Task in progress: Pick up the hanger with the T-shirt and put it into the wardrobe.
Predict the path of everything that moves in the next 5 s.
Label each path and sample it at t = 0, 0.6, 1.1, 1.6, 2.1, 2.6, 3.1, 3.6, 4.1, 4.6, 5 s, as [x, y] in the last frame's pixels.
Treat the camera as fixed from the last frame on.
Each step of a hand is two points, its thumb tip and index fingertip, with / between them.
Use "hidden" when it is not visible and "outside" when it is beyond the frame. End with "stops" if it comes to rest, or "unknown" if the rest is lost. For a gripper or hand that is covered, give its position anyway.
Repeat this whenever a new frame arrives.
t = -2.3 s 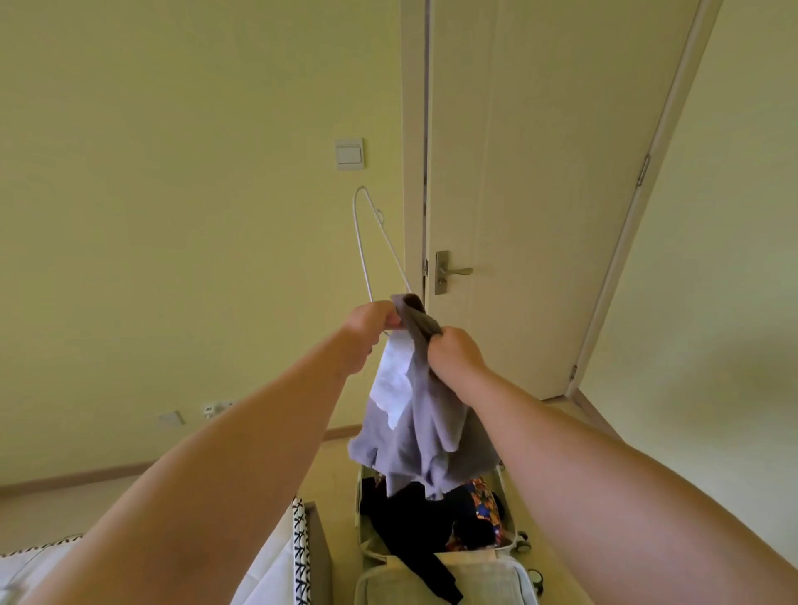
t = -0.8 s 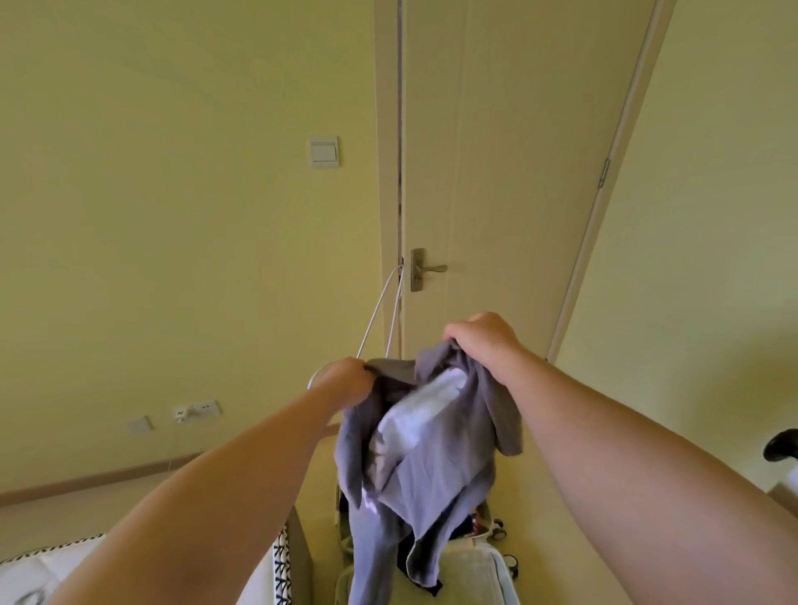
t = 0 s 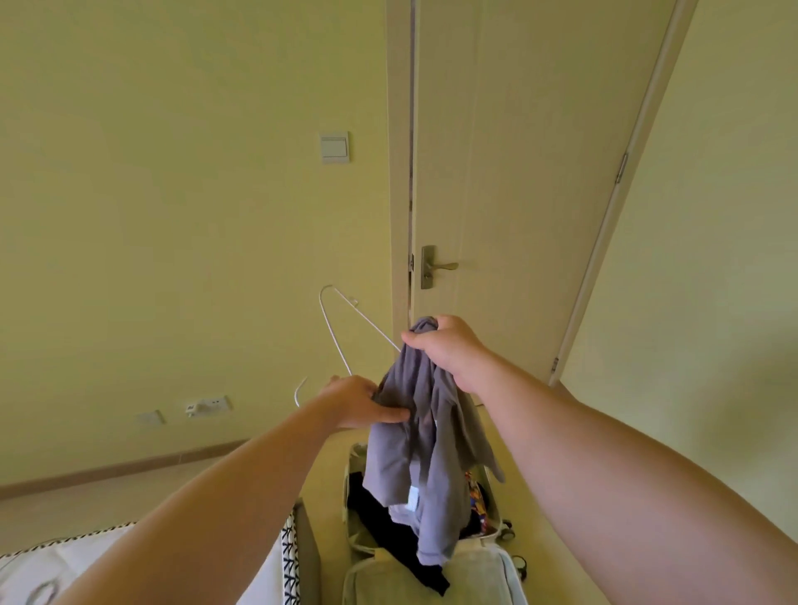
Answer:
gray printed T-shirt: [426, 437] [434, 444] [409, 434] [437, 422] [425, 422] [384, 445] [397, 451] [408, 459] [411, 443] [408, 459] [410, 467]
white wire hanger: [368, 353] [377, 331] [421, 315] [385, 356] [382, 332] [438, 304] [390, 307] [399, 328] [405, 329] [426, 338] [449, 365]
left hand: [410, 413]/[373, 417] [389, 364]/[386, 371] [415, 336]/[405, 345] [416, 401]/[409, 396] [388, 356]/[389, 359] [425, 308]/[422, 310] [370, 312]/[363, 316] [367, 341]/[362, 339] [364, 344]/[356, 351] [365, 335]/[366, 345] [374, 390]/[402, 384]
right hand: [401, 337]/[411, 338] [501, 338]/[524, 332] [434, 367]/[435, 367] [452, 317]/[453, 332] [488, 318]/[495, 323] [428, 358]/[438, 357] [462, 425]/[469, 397] [470, 322]/[498, 345] [470, 300]/[492, 319] [482, 326]/[461, 367] [470, 341]/[450, 344]

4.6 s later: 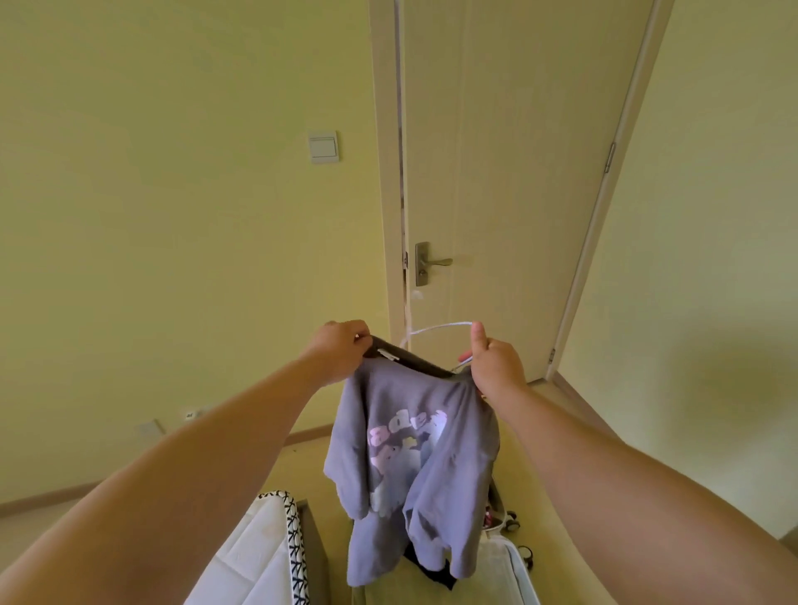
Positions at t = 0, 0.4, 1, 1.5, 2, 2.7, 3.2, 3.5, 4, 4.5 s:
white wire hanger: [424, 334] [448, 361] [385, 271] [442, 266] [439, 277] [428, 317] [420, 350] [435, 350] [451, 359] [460, 375]
left hand: [363, 335]/[365, 344] [374, 389]/[402, 381] [386, 316]/[388, 332] [398, 350]/[400, 340] [345, 353]/[370, 358] [390, 315]/[381, 313] [391, 355]/[378, 355] [333, 362]/[353, 370] [315, 343]/[354, 335] [329, 335]/[374, 330]
right hand: [480, 320]/[460, 362] [468, 335]/[449, 339] [428, 354]/[429, 336] [459, 317]/[455, 348] [447, 328]/[448, 361] [450, 353]/[448, 373] [469, 322]/[449, 361] [482, 321]/[470, 363] [500, 334]/[506, 365] [492, 341]/[498, 351]

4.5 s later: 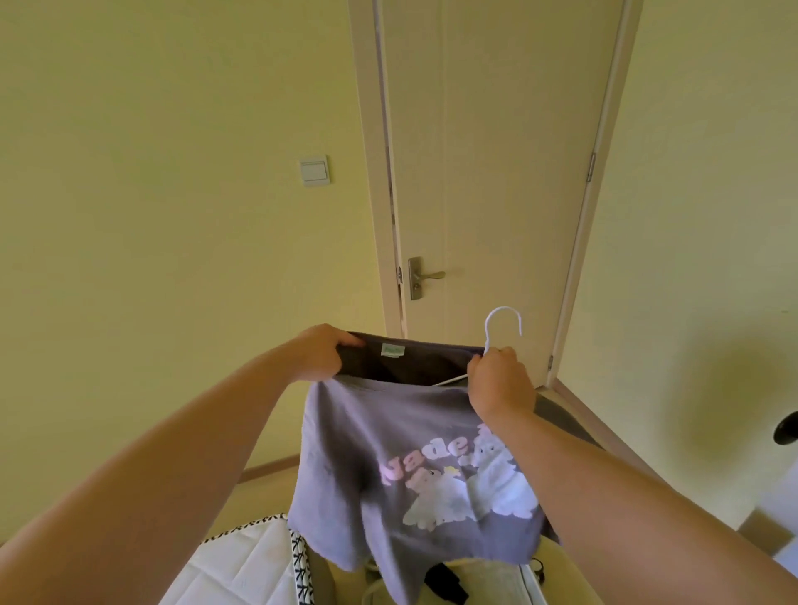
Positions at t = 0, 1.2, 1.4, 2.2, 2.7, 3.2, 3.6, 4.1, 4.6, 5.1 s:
gray printed T-shirt: [411, 468] [420, 456] [418, 459] [400, 421] [396, 446] [385, 442] [375, 428] [414, 598] outside outside
white wire hanger: [455, 384] [429, 337] [424, 345] [395, 306] [397, 318] [378, 308] [381, 287] [478, 314] outside hidden
left hand: [326, 351]/[369, 344] [365, 329]/[368, 338] [360, 341]/[364, 351] [342, 295]/[335, 306] [349, 299]/[344, 309] [314, 312]/[346, 302] [293, 285]/[332, 269] [318, 325]/[392, 292] outside unknown
right hand: [484, 349]/[491, 359] [499, 360]/[498, 333] [492, 360]/[490, 359] [460, 307]/[457, 314] [436, 318]/[459, 349] [440, 305]/[453, 322] [449, 300]/[472, 322] [637, 383]/[716, 468] outside unknown

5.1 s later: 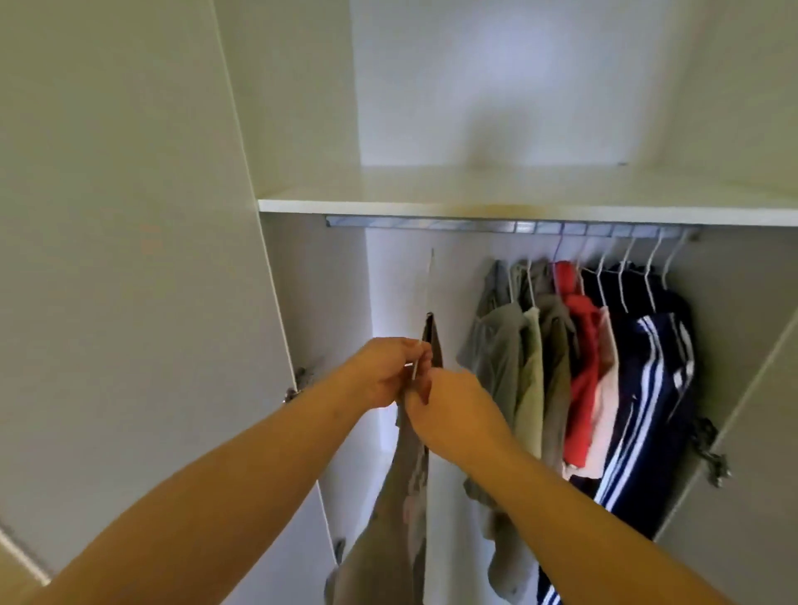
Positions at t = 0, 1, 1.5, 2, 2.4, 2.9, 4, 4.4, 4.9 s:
gray printed T-shirt: [393, 505] [477, 370] [489, 392] [489, 392] hidden hidden hidden hidden hidden
white wire hanger: [421, 349] [504, 292] [506, 287] [506, 287] hidden hidden hidden hidden hidden
left hand: [421, 350]/[430, 354] [503, 284]/[504, 285] [485, 272]/[482, 279] [290, 377]/[292, 388] outside outside outside outside outside
right hand: [407, 383]/[411, 402] [507, 331]/[507, 324] [513, 270]/[511, 289] [328, 357]/[341, 387] outside outside outside outside outside

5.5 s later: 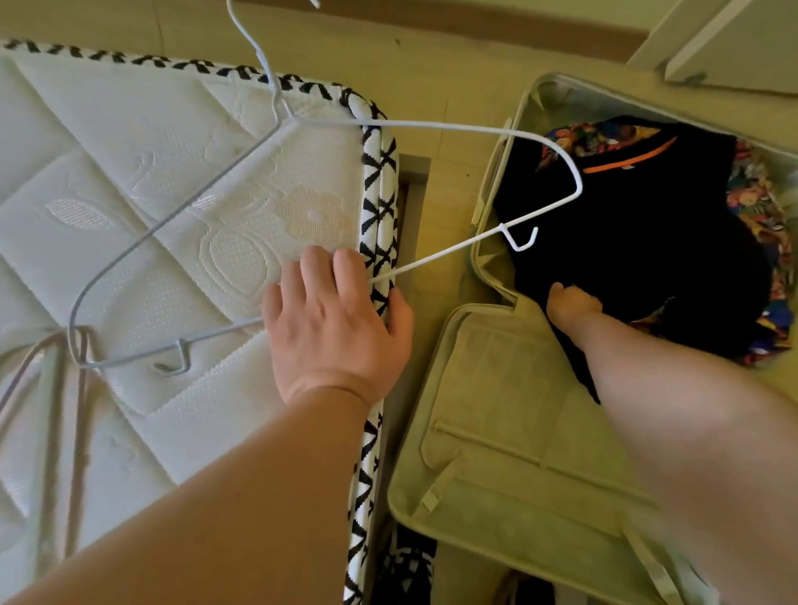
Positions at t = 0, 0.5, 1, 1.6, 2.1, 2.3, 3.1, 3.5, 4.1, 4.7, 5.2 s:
black sweatshirt with colorful patterned sleeve: [642, 237] [632, 269] outside hidden hidden hidden hidden hidden hidden hidden hidden
right hand: [564, 294]/[566, 296] [505, 361]/[517, 360] unknown

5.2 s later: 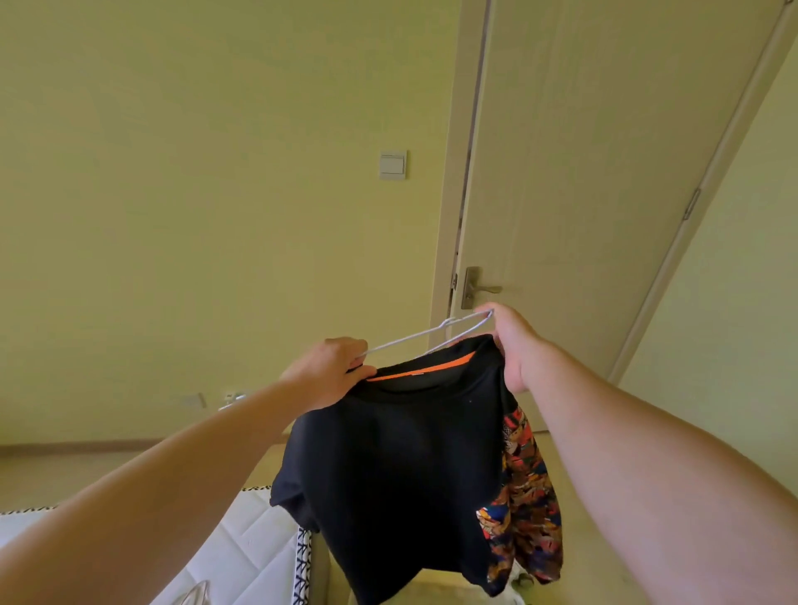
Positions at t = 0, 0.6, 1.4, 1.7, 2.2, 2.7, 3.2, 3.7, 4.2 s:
white wire hanger: [368, 355] [370, 378] [456, 307] [504, 291] [491, 264] [460, 242] [421, 251] [429, 280] [417, 337]
black sweatshirt with colorful patterned sleeve: [418, 468] [432, 497] [443, 475] [427, 456] [413, 471] [417, 459] [413, 461] [411, 472] [409, 475]
left hand: [371, 367]/[346, 368] [412, 418]/[439, 388] [365, 359]/[388, 352] [356, 359]/[388, 359] [360, 357]/[389, 375] [425, 310]/[406, 348] [429, 325]/[397, 346] [408, 348]/[392, 345] [346, 352]/[380, 350]
right hand: [466, 313]/[457, 338] [496, 374]/[486, 384] [517, 359]/[504, 351] [493, 331]/[495, 334] [456, 352]/[480, 345] [446, 377]/[462, 365] [453, 394]/[461, 379] [436, 350]/[441, 362] [427, 328]/[454, 363]

